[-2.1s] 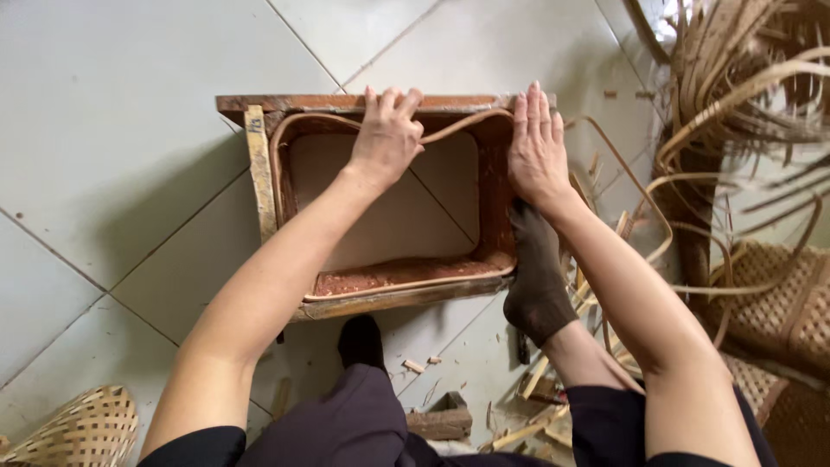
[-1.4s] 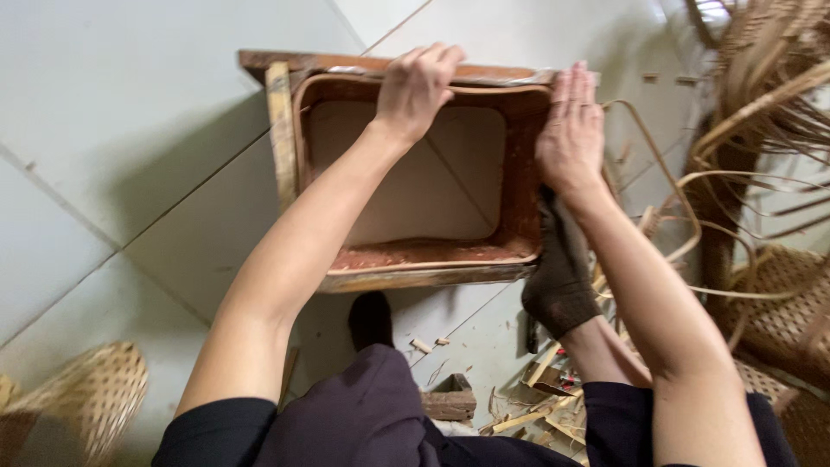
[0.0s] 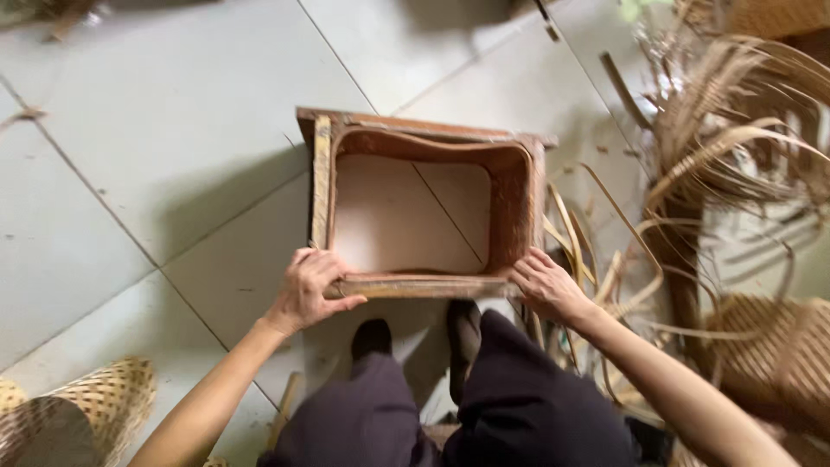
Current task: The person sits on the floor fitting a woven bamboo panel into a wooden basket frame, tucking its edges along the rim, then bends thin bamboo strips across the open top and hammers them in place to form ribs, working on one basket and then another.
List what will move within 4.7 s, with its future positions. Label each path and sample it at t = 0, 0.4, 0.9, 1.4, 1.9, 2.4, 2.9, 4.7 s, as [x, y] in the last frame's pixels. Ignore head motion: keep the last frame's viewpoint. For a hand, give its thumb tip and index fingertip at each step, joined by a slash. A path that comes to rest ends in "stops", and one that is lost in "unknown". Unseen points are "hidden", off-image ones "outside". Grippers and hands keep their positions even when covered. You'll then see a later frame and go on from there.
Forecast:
rectangular wooden basket frame: [428, 210] [424, 187] stops
woven bamboo panel loop: hidden hidden hidden hidden hidden outside outside [439, 162]
reddish bamboo rim hoop: [432, 205] [426, 205] [427, 203] [428, 203] [425, 183] stops
left hand: [361, 292]/[348, 263] [335, 138]/[335, 118] [333, 126]/[335, 116] [335, 133]/[335, 122] [313, 285]/[304, 266] [71, 461]/[32, 445] outside [407, 166]/[380, 141]
right hand: [516, 298]/[510, 275] [432, 149]/[430, 138] [428, 143]/[432, 137] [399, 132]/[413, 111] [486, 248]/[477, 224] [462, 255]/[456, 241] [495, 243]/[492, 232] [470, 167]/[452, 150]

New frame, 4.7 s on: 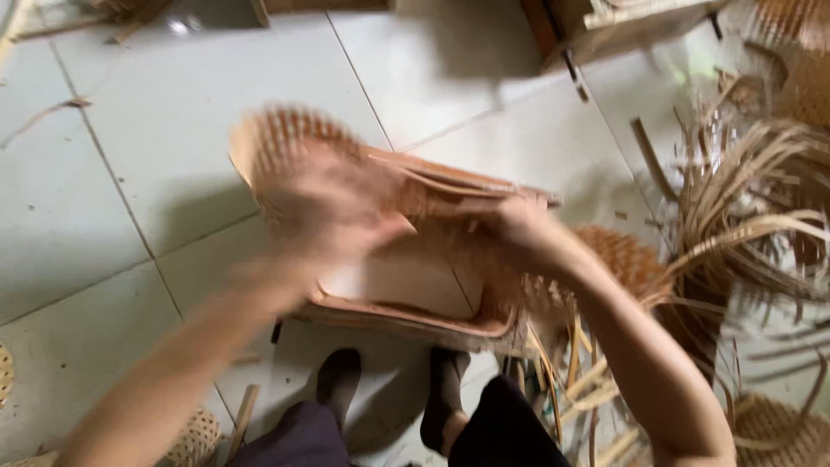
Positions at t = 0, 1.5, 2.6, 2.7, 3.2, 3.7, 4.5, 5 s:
woven bamboo panel loop: [428, 221] [439, 239] [432, 238] [428, 242] [419, 243] [428, 241] [429, 253] [420, 251]
left hand: [390, 220]/[367, 191] [347, 225]/[328, 207] [398, 242]/[403, 236] [402, 246]/[406, 241] [408, 238]/[409, 242] [397, 224]/[394, 211] [341, 148]/[342, 143] [345, 336]/[340, 286]
right hand: [460, 231]/[445, 210] [432, 235]/[432, 240] [543, 251]/[561, 221] [531, 283]/[531, 268] [498, 278]/[498, 262] [497, 245]/[508, 224] [434, 198]/[430, 201] [522, 227]/[545, 182]

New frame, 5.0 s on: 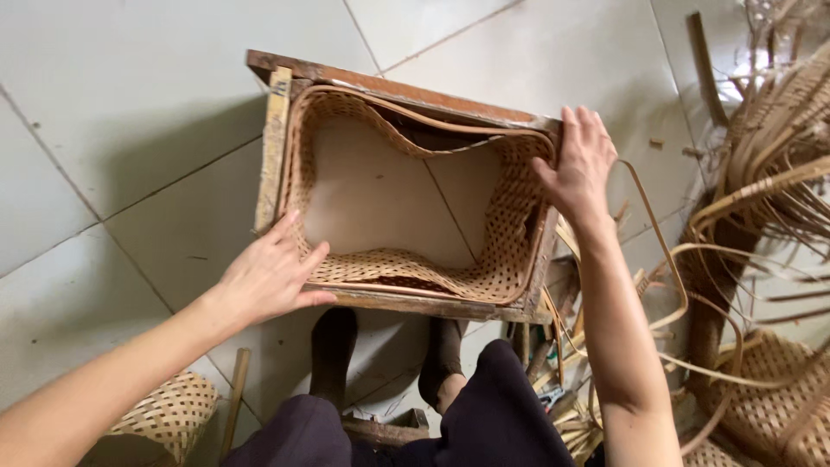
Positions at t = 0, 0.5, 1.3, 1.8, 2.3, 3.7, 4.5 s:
left hand: [332, 302]/[323, 242] [418, 333]/[427, 280] [393, 146]/[398, 131] [323, 77]/[322, 67] [306, 97]/[302, 81] [411, 276]/[413, 273] [452, 135]/[451, 100]
right hand: [538, 163]/[573, 105] [547, 160]/[553, 112] [368, 275]/[361, 267] [437, 130]/[440, 116] [432, 125]/[435, 119] [496, 309]/[497, 299] [463, 134]/[462, 124]

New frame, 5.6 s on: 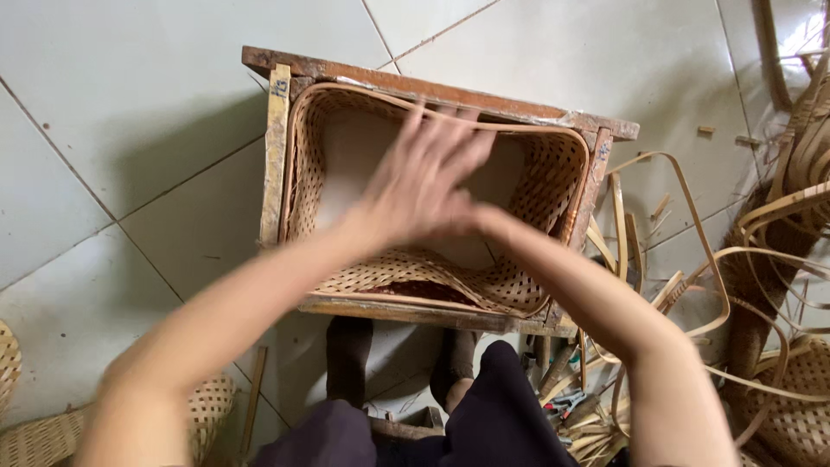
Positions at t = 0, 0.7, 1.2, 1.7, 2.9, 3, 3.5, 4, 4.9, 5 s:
woven bamboo panel loop: [434, 202] [423, 221] [429, 206] stops
thin pale bamboo hoop: [661, 246] [661, 246] [661, 246] [753, 238] [430, 193] [432, 190] [435, 190] [428, 194] [439, 197] [438, 197]
left hand: [473, 200]/[484, 137] [399, 331]/[420, 299] [393, 333]/[416, 295] [430, 346]/[455, 281] [437, 268]/[453, 268] [429, 267]/[449, 269] [460, 245]/[481, 233] [536, 262]/[552, 214] [409, 138]/[418, 134] [411, 133]/[417, 134]
right hand: [406, 212]/[396, 202] [494, 251]/[471, 231] [546, 279]/[553, 268] [703, 291]/[696, 284] [521, 127]/[522, 121] [514, 117]/[515, 114] [559, 150]/[572, 148] [589, 187]/[569, 135] [564, 228]/[561, 190] [564, 222]/[557, 185]

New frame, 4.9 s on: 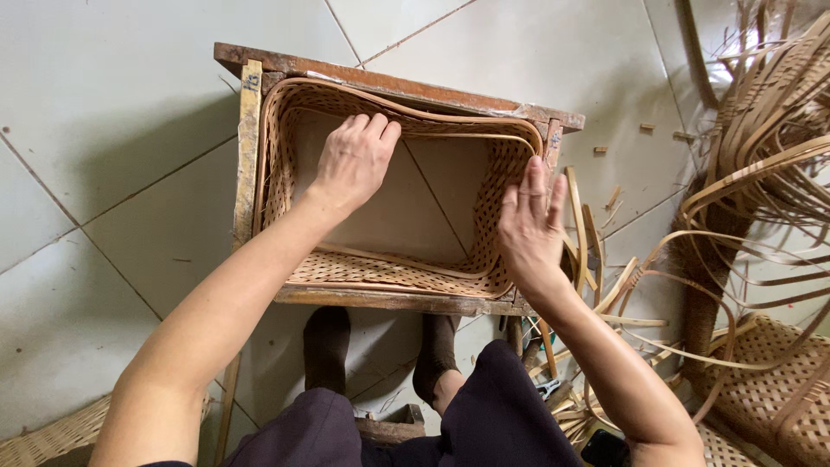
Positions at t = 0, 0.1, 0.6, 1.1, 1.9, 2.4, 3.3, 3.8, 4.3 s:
thin pale bamboo hoop: [409, 195] [407, 194] [400, 192] [397, 187] stops
left hand: [378, 138]/[386, 135] [379, 133]/[385, 135] [381, 133]/[376, 148] [336, 220]/[336, 213] [312, 237]/[311, 233] [378, 263]/[390, 263] [402, 301]/[400, 292] [397, 298]/[402, 285] [405, 281]/[398, 276]
right hand: [525, 220]/[520, 184] [524, 214]/[516, 180] [485, 220]/[491, 199] [397, 258]/[395, 259] [399, 241]/[386, 235] [462, 261]/[476, 269] [424, 303]/[418, 291] [423, 300]/[414, 284] [424, 286]/[417, 274]

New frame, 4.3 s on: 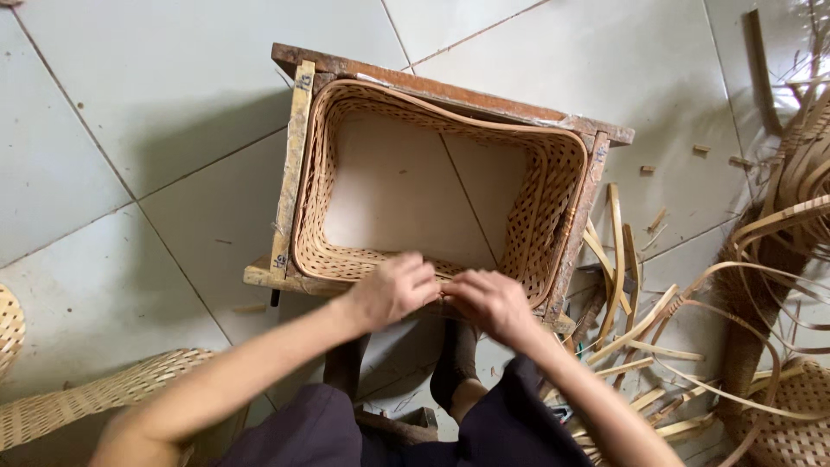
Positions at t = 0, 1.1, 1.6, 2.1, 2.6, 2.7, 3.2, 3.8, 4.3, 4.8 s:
rectangular wooden basket frame: [438, 192] [400, 214] [431, 204] stops
woven bamboo panel loop: [438, 195] [400, 221] [432, 206] stops
reddish bamboo rim hoop: [438, 193] [403, 216] [431, 204] stops
thin pale bamboo hoop: [434, 188] [418, 217] [426, 200] stops
thin pale bamboo hoop: [765, 337] [765, 337] [765, 337] [815, 370] outside [766, 196] [517, 189] [474, 180] [456, 172] [453, 175]
left hand: [434, 289]/[428, 283] [440, 111]/[445, 110] [508, 451]/[492, 449] [504, 443]/[505, 442] [584, 344]/[595, 293] [588, 303]/[589, 267] [328, 189]/[323, 166] [325, 267]/[329, 256] [340, 294]/[323, 253] [336, 301]/[322, 268]
right hand: [453, 295]/[447, 283] [480, 128]/[484, 110] [667, 331]/[685, 322] [691, 345]/[697, 342] [613, 329]/[617, 328] [546, 303]/[558, 295] [454, 302]/[418, 265] [416, 296]/[390, 264] [408, 280]/[390, 265] [512, 202]/[503, 193]

